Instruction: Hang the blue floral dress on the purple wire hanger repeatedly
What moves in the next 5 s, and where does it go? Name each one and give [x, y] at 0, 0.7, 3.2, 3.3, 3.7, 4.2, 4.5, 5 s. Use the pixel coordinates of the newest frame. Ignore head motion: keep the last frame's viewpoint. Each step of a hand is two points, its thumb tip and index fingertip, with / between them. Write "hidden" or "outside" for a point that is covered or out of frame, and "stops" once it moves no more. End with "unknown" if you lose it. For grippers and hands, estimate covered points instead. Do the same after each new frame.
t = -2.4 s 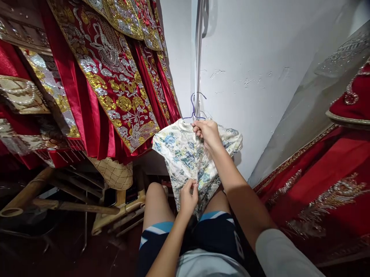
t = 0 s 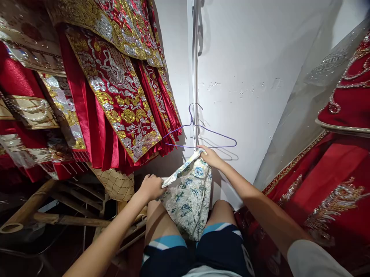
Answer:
blue floral dress: [188, 194] [187, 178] [196, 193] [208, 179] [195, 171] [192, 173] [191, 174] [188, 174]
purple wire hanger: [195, 133] [198, 134] [199, 150] [214, 133] [191, 131] [199, 132] stops
left hand: [169, 190]/[165, 191] [175, 142]/[176, 138] unknown
right hand: [203, 154]/[197, 148] [210, 158]/[206, 157] [251, 169]/[246, 167] [257, 160]/[254, 157] [237, 147]/[234, 146] [199, 184]/[200, 194] [199, 182]/[204, 192] [196, 188]/[199, 195]

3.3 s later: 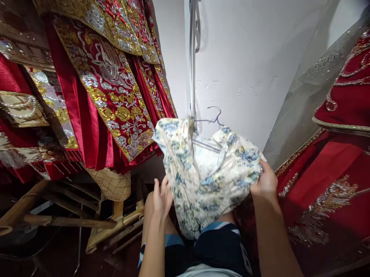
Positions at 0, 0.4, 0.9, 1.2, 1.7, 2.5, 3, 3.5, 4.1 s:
blue floral dress: [205, 177] [192, 169] [189, 172] [188, 173] [185, 173] [192, 168] [194, 175] [199, 166] [201, 193]
purple wire hanger: [211, 131] [188, 129] [195, 129] stops
right hand: [254, 158]/[251, 155] [234, 145]/[231, 144] [196, 183]/[197, 193] [196, 181]/[201, 191] [193, 187]/[196, 194] [195, 137]/[194, 140] [198, 147]/[199, 152] [199, 180]/[198, 185] [201, 179]/[203, 176]

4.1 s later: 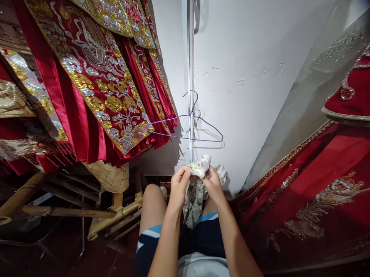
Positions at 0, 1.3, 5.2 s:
blue floral dress: [197, 189] [218, 167] [179, 167]
left hand: [188, 169]/[192, 174] [196, 182]/[195, 178] [178, 180]/[174, 172]

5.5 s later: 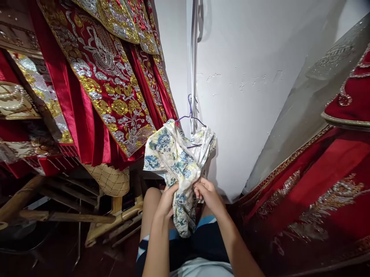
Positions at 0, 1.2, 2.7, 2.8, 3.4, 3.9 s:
blue floral dress: [182, 168] [183, 163] [194, 201] [197, 214] [189, 197] [189, 172]
left hand: [181, 181]/[179, 176] [196, 181]/[194, 173] [189, 173]/[194, 175] [197, 177]/[203, 180] [174, 202]/[169, 207] [159, 155]/[159, 159]
right hand: [194, 182]/[195, 188] [193, 126]/[193, 132] [197, 191]/[200, 190] [194, 187]/[190, 187] [206, 160]/[202, 154] [206, 144]/[210, 148]

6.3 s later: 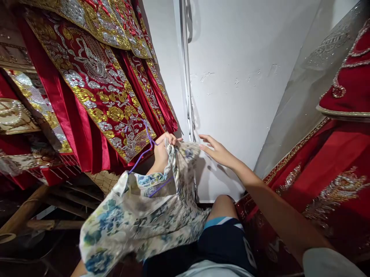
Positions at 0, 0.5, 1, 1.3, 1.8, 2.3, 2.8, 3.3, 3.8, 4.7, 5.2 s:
blue floral dress: [153, 215] [195, 170] [197, 170] [189, 173] [189, 171] [196, 163] [192, 163] [193, 168] [198, 173] [203, 213] [190, 192]
purple wire hanger: [151, 160] [196, 120] [187, 130] stops
right hand: [200, 146]/[197, 139] [247, 128]/[243, 134] [239, 143]/[235, 146] [240, 164]/[236, 166] [201, 180]/[206, 192] [195, 177]/[195, 185] [193, 135]/[192, 142] [193, 151]/[193, 157] [204, 178]/[204, 187] [205, 193]/[201, 188] [201, 144]/[198, 137]

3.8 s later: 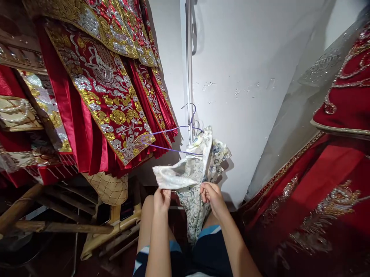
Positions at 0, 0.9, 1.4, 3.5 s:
blue floral dress: [195, 178] [198, 220] [186, 197] [198, 178]
left hand: [163, 179]/[162, 175] [193, 208]/[198, 205] [167, 203]/[154, 213] [182, 156]/[178, 144]
right hand: [201, 184]/[201, 193] [201, 199]/[198, 194] [200, 150]/[197, 142] [210, 150]/[211, 157]

